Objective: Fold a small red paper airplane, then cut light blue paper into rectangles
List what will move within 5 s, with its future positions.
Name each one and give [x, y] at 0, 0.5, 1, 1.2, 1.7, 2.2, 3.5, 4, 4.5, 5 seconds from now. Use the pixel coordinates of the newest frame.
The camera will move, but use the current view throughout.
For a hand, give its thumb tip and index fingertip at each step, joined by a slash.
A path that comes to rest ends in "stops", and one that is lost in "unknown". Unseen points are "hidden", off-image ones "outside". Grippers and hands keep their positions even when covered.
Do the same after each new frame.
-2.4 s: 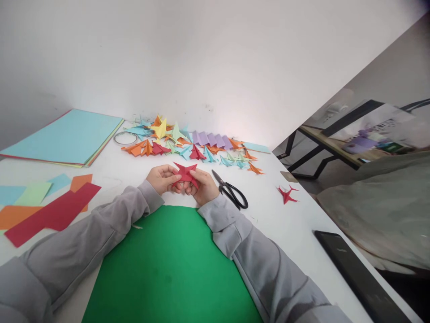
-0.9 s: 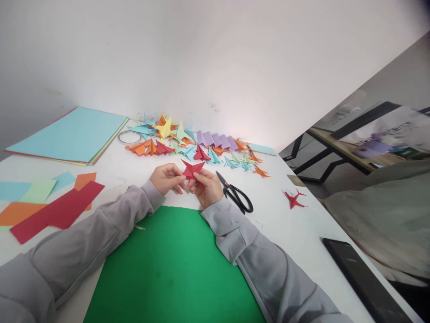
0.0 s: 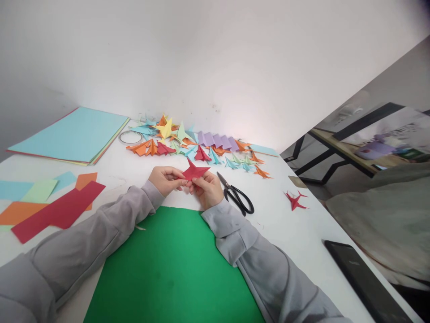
left hand: [190, 183]/[184, 178] [191, 184]/[185, 179] [192, 184]/[186, 179] [191, 182]/[184, 178] [190, 183]/[186, 178] [190, 180]/[179, 178] [186, 176]/[179, 175] [186, 176]/[179, 175] [188, 176]/[179, 176] [190, 177]/[179, 177]
right hand: [191, 178]/[192, 176] [190, 180]/[190, 178] [188, 181]/[189, 178] [187, 181]/[188, 177] [187, 178]/[188, 183] [186, 175]/[188, 184] outside outside [225, 202]/[228, 198] [190, 171]/[194, 181]

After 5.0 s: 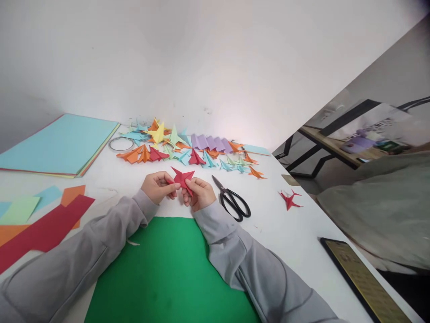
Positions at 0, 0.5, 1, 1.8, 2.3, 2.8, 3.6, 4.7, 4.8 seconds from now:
left hand: [185, 186]/[174, 185] [184, 185]/[174, 185] [182, 180]/[170, 183] [185, 184]/[174, 184] [183, 185]/[172, 186] [184, 186]/[173, 185] [184, 185]/[172, 185] [178, 174]/[171, 176] [182, 180]/[173, 179]
right hand: [184, 179]/[189, 188] [181, 182]/[184, 191] [183, 179]/[188, 189] [179, 184]/[181, 189] [178, 183]/[180, 189] [178, 184]/[181, 190] [177, 186]/[181, 192] stops

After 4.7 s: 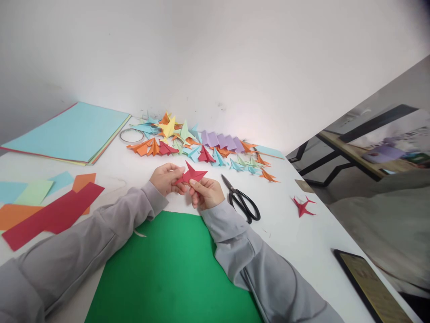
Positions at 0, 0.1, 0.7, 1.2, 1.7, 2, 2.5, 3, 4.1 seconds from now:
left hand: [188, 169]/[180, 171] [192, 176]/[182, 174] [191, 176]/[183, 172] [191, 179]/[185, 176] [192, 186]/[193, 182] [193, 186]/[191, 183] [194, 186]/[191, 183] [196, 185]/[188, 181] [195, 182]/[182, 179]
right hand: [189, 179]/[191, 190] [188, 180]/[191, 190] [196, 173]/[191, 185] [194, 176]/[193, 179] [191, 179]/[195, 180] [196, 178]/[194, 180] [194, 181]/[195, 181] [192, 181]/[193, 180] [189, 185]/[192, 180]

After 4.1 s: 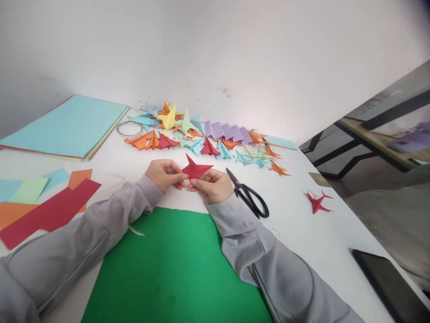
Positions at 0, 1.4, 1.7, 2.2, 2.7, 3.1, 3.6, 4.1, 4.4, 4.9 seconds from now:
left hand: [196, 177]/[181, 175] [194, 176]/[182, 165] [195, 177]/[182, 167] [197, 178]/[183, 169] [194, 172]/[188, 167] [194, 181]/[186, 168] [193, 180]/[190, 165] [189, 174]/[189, 163] [191, 169]/[188, 164] [195, 183]/[190, 177]
right hand: [189, 181]/[192, 175] [190, 179]/[194, 175] [194, 175]/[199, 179] [189, 179]/[190, 182] [192, 177]/[193, 185] [187, 177]/[188, 181] [191, 177]/[190, 182] [194, 172]/[191, 181] [193, 172]/[193, 181] [192, 174]/[192, 184]

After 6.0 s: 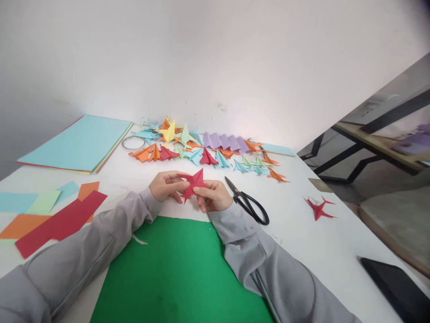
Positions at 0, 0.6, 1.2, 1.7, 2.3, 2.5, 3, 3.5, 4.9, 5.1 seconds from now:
small red paper airplane: [195, 182] [191, 190] [191, 192] [194, 187] [193, 181] [194, 178] [194, 175] [193, 179] [193, 184] [191, 184]
left hand: [193, 186]/[191, 179] [194, 192]/[185, 174] [193, 187]/[185, 175] [192, 186]/[192, 180] [191, 184]/[191, 171] [194, 189]/[188, 168] [186, 184]/[180, 159] [190, 189]/[193, 189] [187, 179]/[184, 159] [191, 185]/[195, 175]
right hand: [191, 188]/[196, 195] [195, 180]/[198, 187] [190, 183]/[199, 195] [198, 177]/[201, 189] [194, 181]/[198, 189] [195, 180]/[198, 186] [197, 177]/[200, 184] [194, 180]/[197, 187] [194, 191]/[198, 192] [192, 191]/[196, 193]

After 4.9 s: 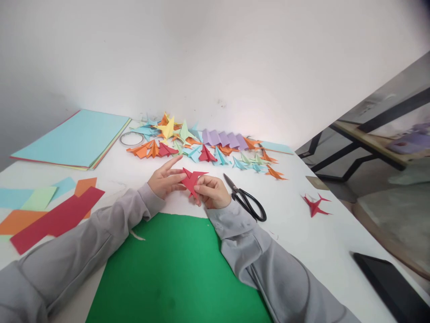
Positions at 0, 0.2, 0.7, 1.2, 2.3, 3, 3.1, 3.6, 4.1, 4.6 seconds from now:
small red paper airplane: [191, 180] [190, 180] [184, 174] [187, 174] [190, 173] [190, 177] stops
left hand: [186, 175]/[183, 156] [190, 182]/[194, 171] [186, 177]/[184, 173] [189, 182]/[188, 177] [189, 180]/[188, 179] [191, 181]/[177, 178] stops
right hand: [192, 187]/[196, 189] [191, 187]/[195, 189] [188, 190]/[191, 180] [186, 188]/[187, 185] [190, 181]/[196, 182] stops

